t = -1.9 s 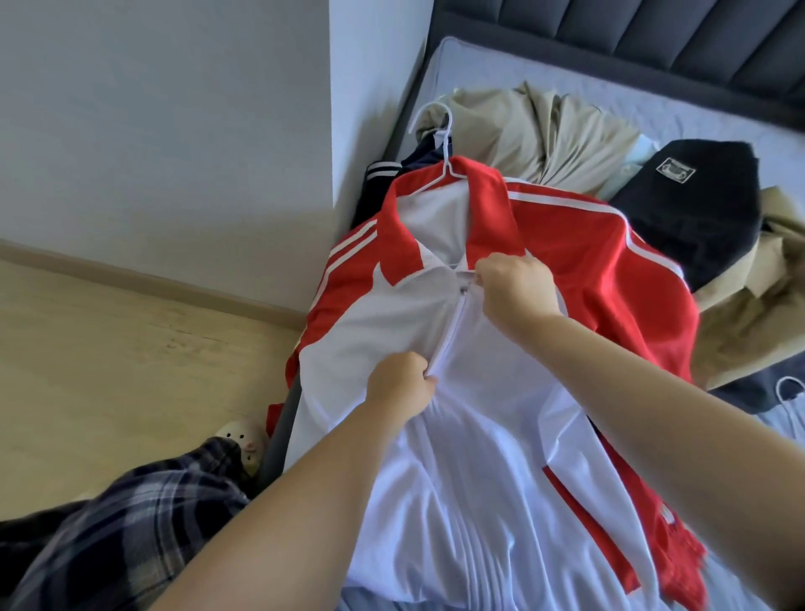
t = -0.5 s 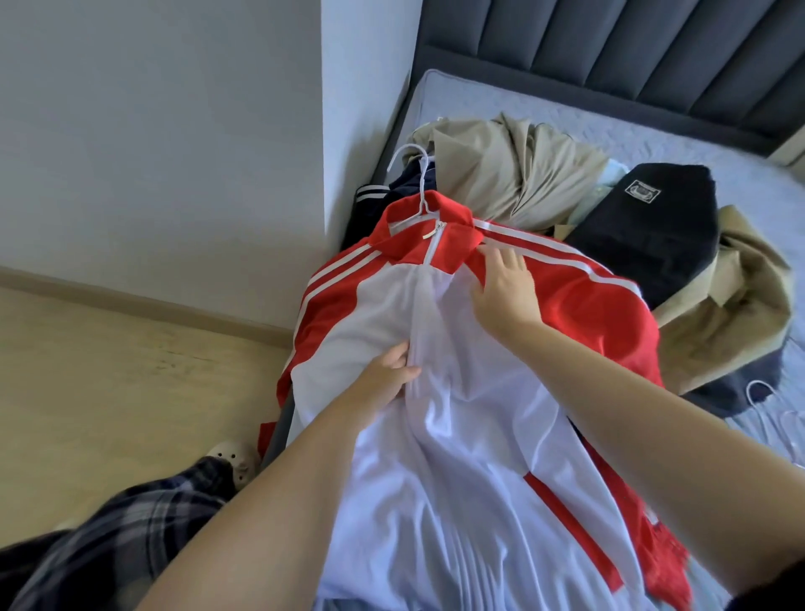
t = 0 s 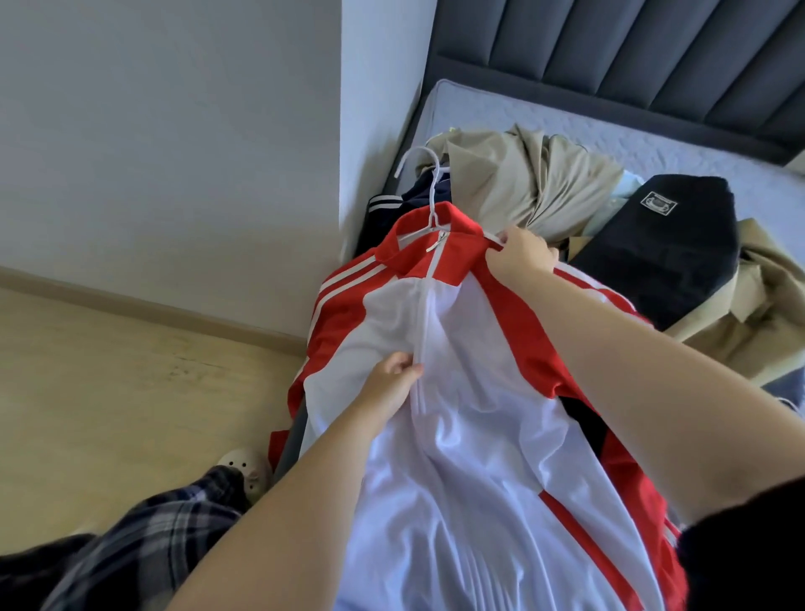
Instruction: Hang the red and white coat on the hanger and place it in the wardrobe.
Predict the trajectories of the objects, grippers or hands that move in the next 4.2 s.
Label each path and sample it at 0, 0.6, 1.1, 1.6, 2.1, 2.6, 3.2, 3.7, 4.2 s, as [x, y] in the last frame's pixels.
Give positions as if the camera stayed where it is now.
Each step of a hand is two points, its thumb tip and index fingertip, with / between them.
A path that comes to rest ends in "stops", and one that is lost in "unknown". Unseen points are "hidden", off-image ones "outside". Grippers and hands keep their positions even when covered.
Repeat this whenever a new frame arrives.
red and white coat: [465, 397] [453, 354] [282, 10] outside outside outside outside outside outside
white wire hanger: [433, 214] [457, 50] hidden hidden hidden hidden hidden hidden hidden
left hand: [420, 366]/[425, 364] [408, 278]/[406, 285] outside unknown
right hand: [496, 249]/[499, 248] [512, 130]/[553, 167] outside unknown

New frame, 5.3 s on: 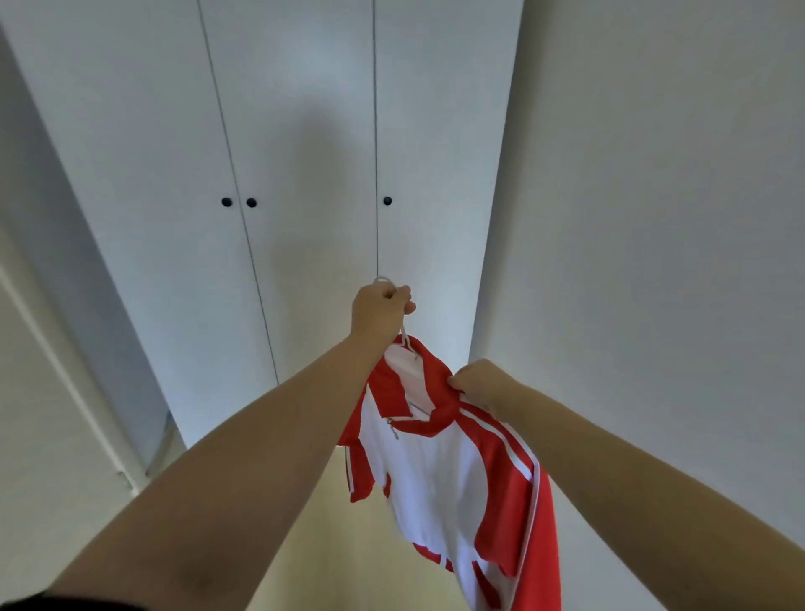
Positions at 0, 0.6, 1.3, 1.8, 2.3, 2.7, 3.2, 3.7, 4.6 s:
red and white coat: [453, 472] [202, 366] [169, 295] [155, 305] [162, 347] [250, 338] [316, 335] [321, 323] [284, 272]
white wire hanger: [404, 334] [217, 270] [170, 238] [157, 243] [182, 271] [253, 250] [304, 253] [303, 238] [279, 205]
white wardrobe door with black knob: [308, 189] [308, 189] [327, 197] [324, 203] [341, 228] [374, 226] [317, 295] stops
white wardrobe door with black knob: [157, 202] [157, 202] [157, 202] [157, 202] [157, 202] [157, 202] [157, 202] [157, 202] [152, 175]
left hand: [402, 289]/[410, 301] [215, 242]/[223, 249] [172, 213]/[175, 220] [160, 217]/[162, 224] [185, 247]/[191, 251] [249, 245]/[255, 245] [301, 235]/[302, 232] [294, 215]/[296, 208] [236, 228]/[233, 227]
right hand: [454, 379]/[456, 396] [253, 288]/[255, 292] [246, 210]/[241, 197] [240, 212]/[246, 218] [316, 235]/[318, 243] [376, 253]/[378, 261] [355, 274]/[362, 290] [327, 268]/[331, 275] [287, 228]/[289, 235]

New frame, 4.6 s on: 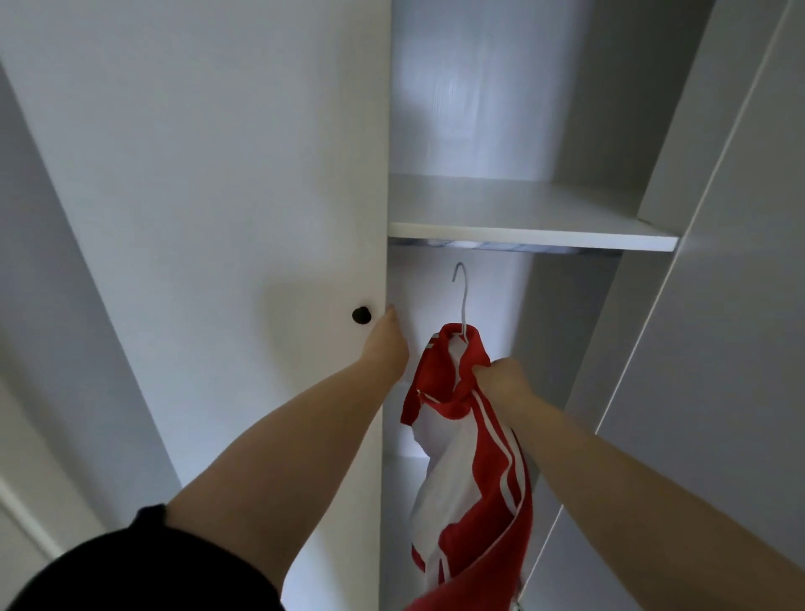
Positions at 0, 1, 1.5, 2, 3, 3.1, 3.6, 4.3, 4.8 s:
red and white coat: [468, 472] outside outside outside [276, 499] [266, 482] [223, 399] [235, 379] [236, 374]
white wire hanger: [464, 317] [185, 497] outside [4, 513] hidden hidden [244, 255] [230, 259] [222, 262]
white wardrobe door with black knob: [245, 252] [96, 401] [31, 365] outside stops
left hand: [378, 356]/[371, 351] outside outside outside [231, 384]/[223, 411] [224, 367]/[217, 393] [214, 305]/[220, 322] [215, 323]/[216, 334] [274, 351]/[270, 312]
right hand: [477, 370]/[478, 382] [231, 566]/[223, 591] outside outside [276, 358]/[259, 363] [266, 345]/[248, 346] [261, 289]/[253, 286] [264, 307]/[260, 305] [331, 340]/[333, 320]

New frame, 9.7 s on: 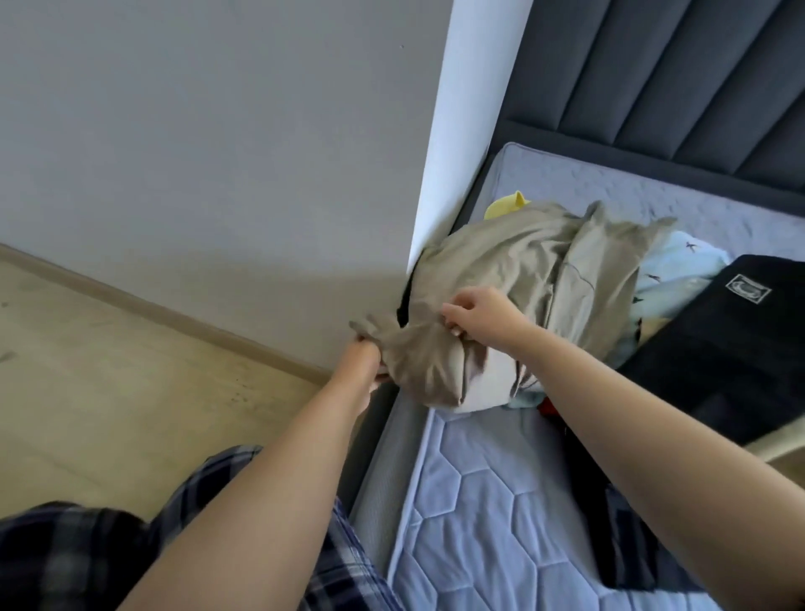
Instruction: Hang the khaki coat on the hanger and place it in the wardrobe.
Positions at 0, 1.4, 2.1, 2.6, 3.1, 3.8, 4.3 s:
khaki zip-up coat: [516, 302] [462, 389] [449, 395] [413, 401] [411, 407] stops
left hand: [382, 330]/[397, 327] [398, 371]/[364, 355] [377, 398]/[393, 393] [330, 319]/[357, 335] [344, 360]/[341, 356] [318, 358]/[328, 369] [349, 359]/[338, 354]
right hand: [438, 308]/[442, 321] [434, 436]/[448, 434] [520, 339]/[515, 338] [447, 337]/[454, 316] [430, 356]/[437, 342] [426, 312]/[410, 296] [468, 341]/[453, 336]

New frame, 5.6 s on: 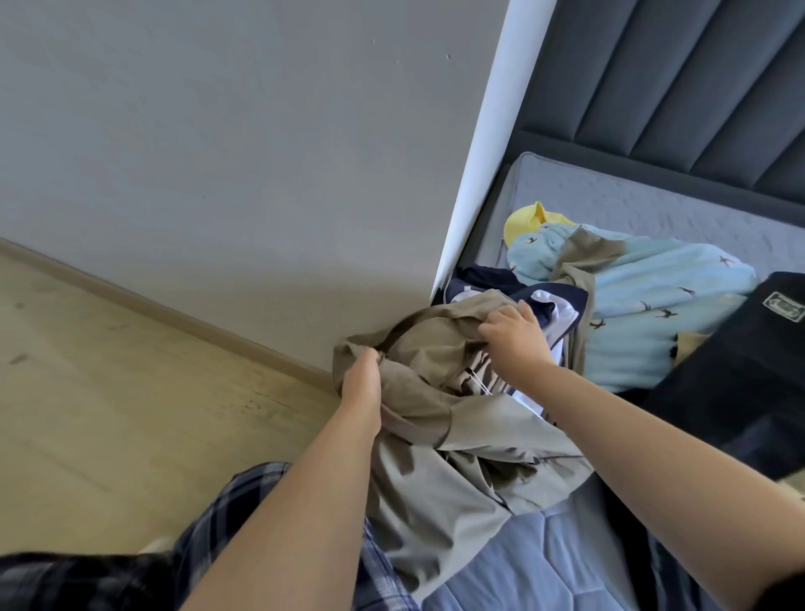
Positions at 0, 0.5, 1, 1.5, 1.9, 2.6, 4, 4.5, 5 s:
khaki zip-up coat: [453, 435] [456, 436] [462, 431] [461, 433] [435, 387] outside [132, 115] [107, 77] [126, 108]
left hand: [377, 356]/[380, 369] [434, 397]/[428, 377] [451, 388]/[416, 391] [411, 387]/[405, 399] [321, 267]/[340, 276] unknown
right hand: [497, 342]/[487, 342] [468, 298]/[473, 314] [508, 278]/[493, 286] [471, 287]/[479, 315] [434, 186]/[438, 217] unknown

